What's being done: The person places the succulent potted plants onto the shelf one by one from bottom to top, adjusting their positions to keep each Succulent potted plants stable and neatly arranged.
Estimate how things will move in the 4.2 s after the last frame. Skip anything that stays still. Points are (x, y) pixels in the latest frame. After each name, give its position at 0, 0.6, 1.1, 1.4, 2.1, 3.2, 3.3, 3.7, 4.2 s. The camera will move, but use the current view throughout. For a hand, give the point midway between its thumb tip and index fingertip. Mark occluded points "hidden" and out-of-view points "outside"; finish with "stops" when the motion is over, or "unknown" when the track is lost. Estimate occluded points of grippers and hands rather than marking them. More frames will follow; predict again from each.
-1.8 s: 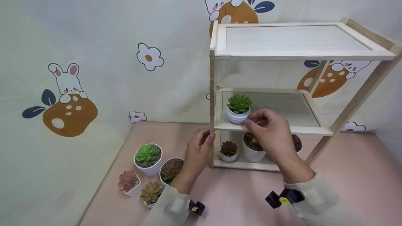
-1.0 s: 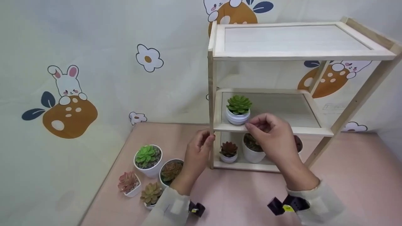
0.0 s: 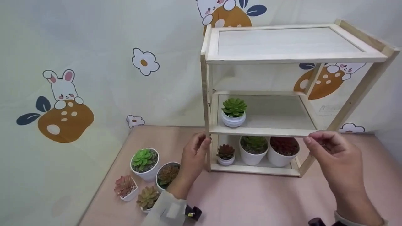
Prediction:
left hand: (208, 138) (208, 139) (207, 139) (208, 139) (207, 138) (152, 174) (148, 178) (141, 186) (146, 195)
right hand: (305, 140) (330, 139) (314, 150) (310, 152) stops

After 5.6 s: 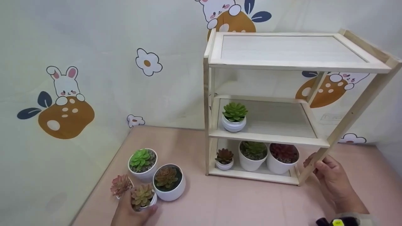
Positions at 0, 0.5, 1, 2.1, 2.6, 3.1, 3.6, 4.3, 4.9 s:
yellow-tan succulent in small ribbed white pot: (144, 198) (143, 195) (142, 191) (162, 191) (185, 188) (208, 176) (228, 165) (257, 151) (267, 139)
left hand: (146, 200) (145, 196) (142, 194) (163, 193) (184, 188) (207, 177) (226, 167) (253, 154) (264, 143)

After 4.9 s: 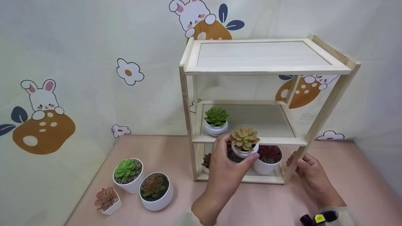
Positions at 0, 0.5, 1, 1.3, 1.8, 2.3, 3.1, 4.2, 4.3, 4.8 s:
yellow-tan succulent in small ribbed white pot: (245, 142) (248, 137) (250, 135) (249, 133) (251, 131) (252, 127) (251, 122) stops
left hand: (245, 145) (247, 142) (247, 140) (246, 139) (247, 137) (249, 134) (247, 129) (244, 142) (243, 144) (237, 153)

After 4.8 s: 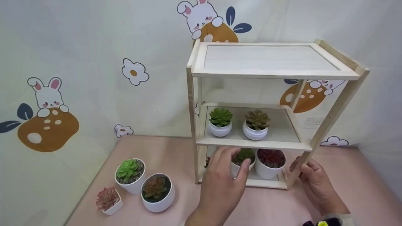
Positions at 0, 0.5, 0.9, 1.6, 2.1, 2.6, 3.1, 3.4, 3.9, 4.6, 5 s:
left hand: (242, 157) (204, 160) (188, 161) (156, 179) (152, 188) (153, 192) (155, 194) stops

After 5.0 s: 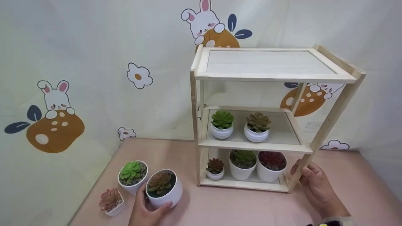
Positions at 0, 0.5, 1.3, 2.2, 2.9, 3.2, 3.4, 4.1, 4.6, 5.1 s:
brown-green succulent in wide round white pot: (163, 188) (162, 187) (175, 192) (202, 195) (228, 187) (241, 182) (248, 178) (266, 163) (280, 156) (287, 152)
left hand: (159, 193) (158, 193) (170, 196) (196, 197) (221, 190) (233, 186) (240, 182) (258, 167) (273, 160) (280, 155)

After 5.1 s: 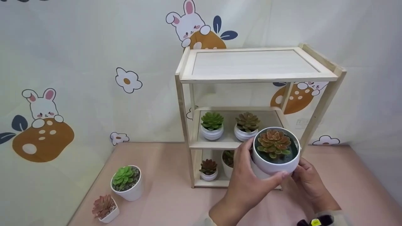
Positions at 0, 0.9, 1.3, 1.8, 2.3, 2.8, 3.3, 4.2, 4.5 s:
brown-green succulent in wide round white pot: (276, 151) (280, 142) (277, 137) (278, 135) (278, 132) (277, 131) (278, 128) (277, 124) (276, 123)
left hand: (269, 154) (272, 145) (270, 143) (271, 141) (270, 139) (269, 138) (268, 139) (272, 143) (273, 143)

